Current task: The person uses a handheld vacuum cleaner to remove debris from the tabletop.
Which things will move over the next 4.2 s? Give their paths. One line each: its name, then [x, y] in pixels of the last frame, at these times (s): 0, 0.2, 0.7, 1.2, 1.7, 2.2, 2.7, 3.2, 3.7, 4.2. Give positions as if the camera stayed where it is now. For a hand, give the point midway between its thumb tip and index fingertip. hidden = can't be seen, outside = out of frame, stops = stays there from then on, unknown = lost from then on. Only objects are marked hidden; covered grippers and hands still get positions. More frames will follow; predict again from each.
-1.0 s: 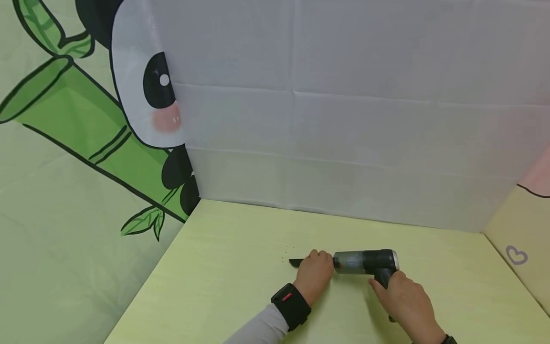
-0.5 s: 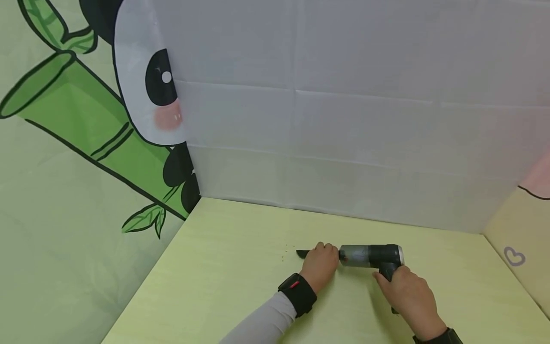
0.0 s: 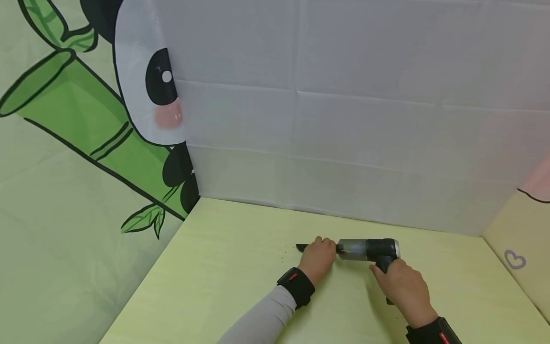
black handheld vacuum cleaner: [365, 249] [362, 249] [356, 250] [351, 253] [350, 260] [348, 264] [361, 273] [382, 279] [385, 272] [380, 280]
left hand: [321, 247] [318, 247] [313, 248] [307, 250] [306, 256] [303, 261] [314, 270] [334, 272] [337, 265] [333, 272]
right hand: [373, 275] [369, 273] [363, 273] [358, 276] [358, 284] [357, 289] [369, 299] [389, 309] [391, 301] [386, 310]

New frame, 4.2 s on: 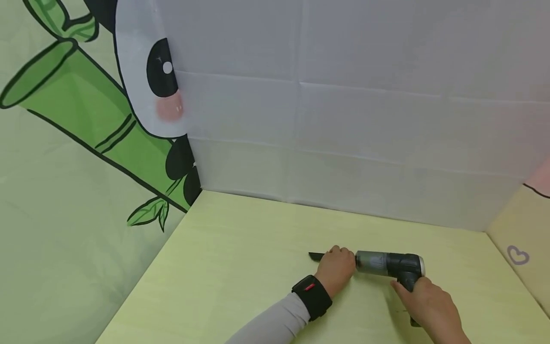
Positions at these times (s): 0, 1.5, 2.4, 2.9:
black handheld vacuum cleaner: [385, 264] [402, 268] [414, 256] [431, 261]
left hand: [338, 258] [351, 260] [362, 248] [378, 251]
right hand: [391, 292] [411, 295] [421, 279] [437, 282]

